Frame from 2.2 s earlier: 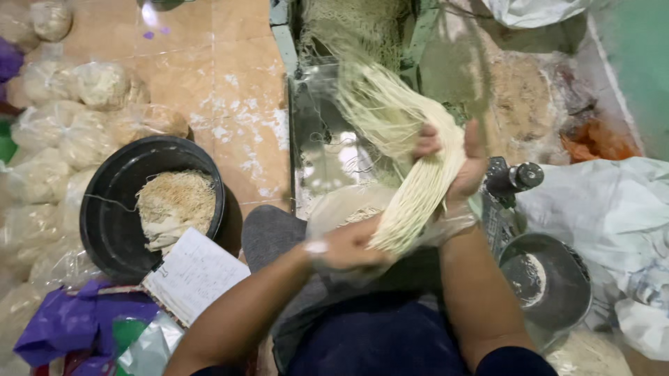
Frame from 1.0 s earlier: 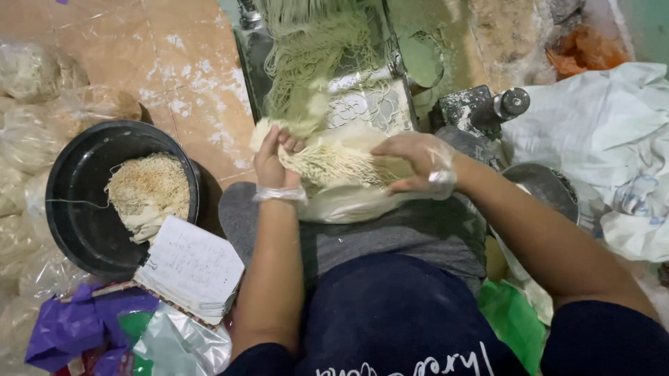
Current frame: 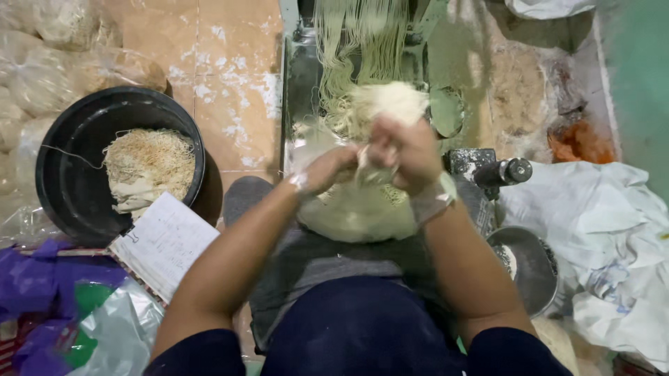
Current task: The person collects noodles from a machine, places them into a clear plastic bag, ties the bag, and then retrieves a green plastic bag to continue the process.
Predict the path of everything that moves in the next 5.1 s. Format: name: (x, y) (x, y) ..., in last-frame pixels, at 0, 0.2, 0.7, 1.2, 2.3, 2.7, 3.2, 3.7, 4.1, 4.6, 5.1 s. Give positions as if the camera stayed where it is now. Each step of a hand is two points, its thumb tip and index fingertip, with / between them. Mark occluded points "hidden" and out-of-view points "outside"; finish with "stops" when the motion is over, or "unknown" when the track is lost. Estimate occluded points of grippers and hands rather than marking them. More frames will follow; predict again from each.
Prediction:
bunch of long pale noodles: (382, 131) (344, 136) (349, 162) (396, 173) (356, 177) (350, 164) (345, 166) (341, 129) (422, 149) (363, 119) (340, 101)
clear plastic bag: (355, 204) (356, 213) (365, 202) (361, 213) (370, 203) (365, 200) (378, 192) (366, 191) (365, 179) (351, 189) (361, 182)
left hand: (367, 156)/(381, 158) (302, 130)/(367, 105) (316, 117)/(313, 137) (330, 227)/(334, 188) (339, 179)/(336, 178) (328, 158)/(315, 155) (331, 193)/(308, 184) (344, 94)/(338, 113) (375, 227)/(373, 211) (332, 140)/(349, 154) (271, 29)/(309, 29)
right hand: (380, 127)/(382, 137) (345, 193)/(361, 211) (399, 216)/(399, 174) (477, 128)/(446, 119) (406, 188)/(408, 198) (393, 142)/(381, 139) (410, 241)/(402, 210) (378, 137)/(365, 124) (498, 90)/(447, 93) (353, 117)/(353, 114) (382, 189)/(384, 185)

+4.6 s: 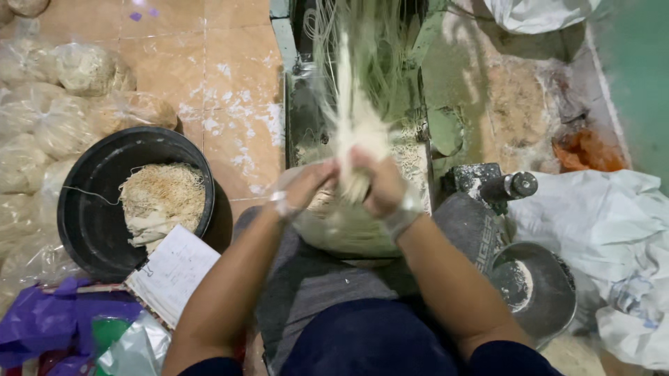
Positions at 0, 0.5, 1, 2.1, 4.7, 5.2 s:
bunch of long pale noodles: (358, 151) (334, 137) (350, 190) (350, 206) (364, 210) (377, 215)
clear plastic bag: (350, 219) (359, 212) (364, 219) (380, 236) (381, 226) (397, 233)
left hand: (329, 172)/(347, 184) (266, 78)/(300, 74) (337, 176)/(338, 164) (339, 205)/(319, 179) unknown
right hand: (347, 152)/(346, 149) (381, 217)/(383, 213) (418, 226)/(404, 208) (421, 197)/(410, 199) (365, 228)/(369, 194) (394, 238)/(389, 207)

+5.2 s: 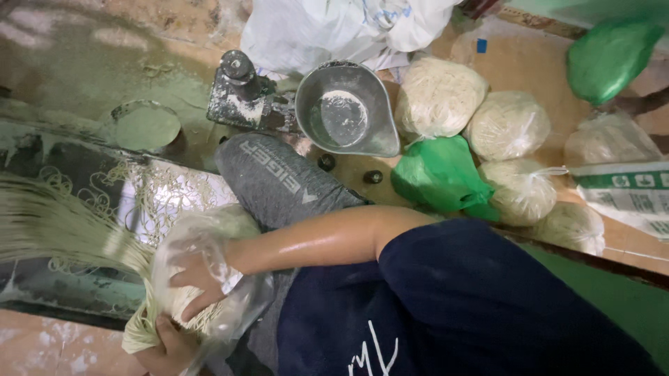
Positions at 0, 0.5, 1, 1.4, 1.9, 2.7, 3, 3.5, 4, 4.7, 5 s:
bunch of long pale noodles: (172, 308) (35, 331) (123, 278) (98, 329) (87, 358) (133, 317) outside (125, 308) (141, 301) (152, 290) (72, 359)
clear plastic bag: (209, 280) (175, 314) (177, 312) (163, 356) (165, 339) (162, 339) outside (145, 324) (176, 295) (195, 283) (137, 366)
left hand: (158, 323)/(147, 321) (22, 354)/(43, 362) (182, 374)/(155, 337) (85, 374)/(89, 327) outside (139, 341)/(124, 345) outside (112, 341)/(105, 345) (141, 312)/(146, 314) (152, 304)/(150, 309) (37, 368)/(54, 367)
right hand: (184, 327)/(170, 289) (114, 328)/(53, 335) (51, 186)/(34, 204) (16, 297)/(36, 298) (191, 280)/(185, 268) (84, 366)/outside outside (65, 347)/(64, 343) (165, 299)/(133, 283) (186, 289)/(154, 270) (71, 345)/(13, 363)

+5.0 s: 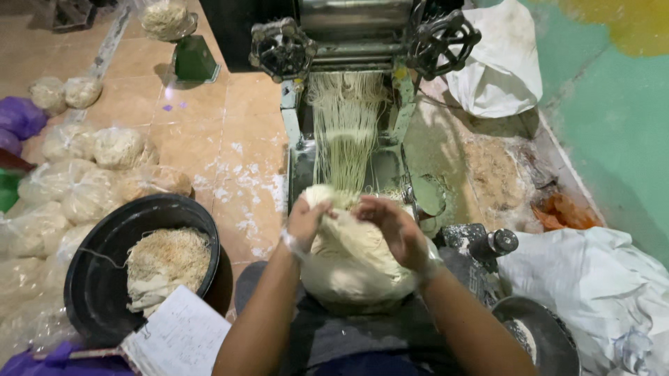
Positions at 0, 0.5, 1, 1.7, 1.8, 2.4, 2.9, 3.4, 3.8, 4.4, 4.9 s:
bunch of long pale noodles: (340, 225) (394, 222) (364, 225) (335, 234) (339, 241) (349, 240) (352, 223) (344, 239) (340, 242) (360, 200) (369, 222)
clear plastic bag: (358, 266) (355, 269) (348, 261) (356, 264) (360, 260) (358, 264) (360, 250) (352, 262) (349, 266) (355, 270) (344, 269)
left hand: (334, 209)/(334, 217) (386, 270)/(389, 247) (312, 251)/(320, 230) (285, 199)/(295, 203) (314, 225)/(316, 234) (325, 243)/(316, 236) (328, 208)/(320, 210) (327, 240)/(323, 228) (336, 252)/(331, 236) (373, 219)/(378, 229) (301, 255)/(304, 246)
right hand: (408, 239)/(364, 206) (423, 191)/(386, 183) (389, 193)/(390, 200) (399, 267)/(393, 257) (404, 268)/(400, 261) (365, 232)/(352, 222) (380, 199)/(365, 185) (357, 245)/(351, 235) (348, 267)/(348, 242) (388, 191)/(353, 211) (421, 184)/(405, 175)

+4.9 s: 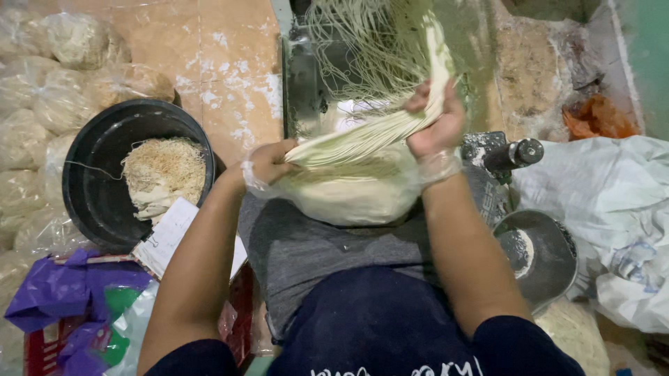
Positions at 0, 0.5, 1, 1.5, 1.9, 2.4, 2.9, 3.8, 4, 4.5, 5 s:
bunch of long pale noodles: (382, 134) (341, 104) (347, 131) (358, 161) (358, 165) (345, 173) (347, 167) (398, 135) (375, 137) (302, 88) (364, 109)
clear plastic bag: (350, 188) (358, 190) (362, 181) (370, 183) (372, 191) (366, 190) (365, 193) (372, 198) (359, 189) (370, 174) (373, 178)
left hand: (301, 172)/(304, 162) (302, 73)/(368, 72) (296, 67)/(301, 74) (343, 172)/(331, 153) (333, 158)/(323, 148) (326, 173)/(315, 159) (325, 170)/(323, 162) (357, 206)/(357, 192) (302, 190)/(302, 180) (268, 132)/(270, 140) (300, 25)/(329, 15)
right hand: (454, 82)/(433, 70) (326, 149)/(335, 145) (418, 181)/(412, 154) (419, 193)/(401, 158) (389, 161)/(373, 139) (383, 190)/(375, 177) (393, 182)/(387, 183) (434, 83)/(411, 82) (433, 86)/(422, 88) (328, 149)/(339, 102) (389, 182)/(391, 155)

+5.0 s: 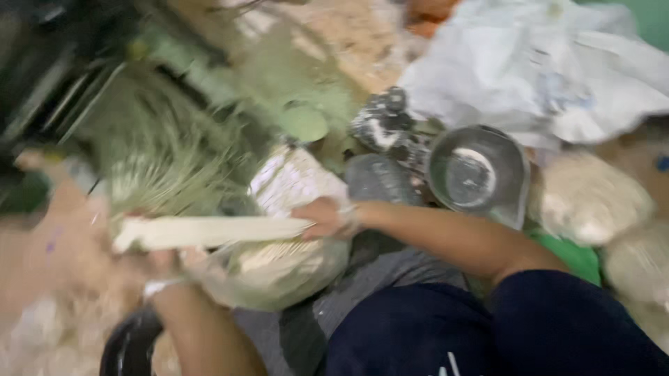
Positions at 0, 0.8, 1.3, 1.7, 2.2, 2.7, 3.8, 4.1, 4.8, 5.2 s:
bunch of long pale noodles: (214, 230) (244, 261) (218, 301) (233, 269) (168, 246) (215, 231) (227, 258) (241, 252) (247, 249) (252, 252)
clear plastic bag: (274, 263) (262, 283) (230, 301) (249, 279) (223, 305) (243, 280) (260, 266) (257, 269) (267, 256) (268, 270)
left hand: (95, 245)/(112, 214) (226, 283)/(223, 283) (208, 321)/(195, 312) (215, 283)/(207, 285) (210, 260)/(216, 268) (214, 290)/(208, 270) (173, 263)/(172, 264) (220, 268)/(217, 265) (207, 271)/(206, 274) (216, 326)/(229, 304)
right hand: (295, 247)/(282, 224) (234, 257)/(225, 250) (242, 313)/(229, 307) (220, 259)/(214, 257) (174, 229)/(168, 259) (195, 203)/(199, 216) (310, 217)/(298, 205) (288, 240)/(275, 245) (210, 302)/(205, 292) (212, 301)/(214, 301)

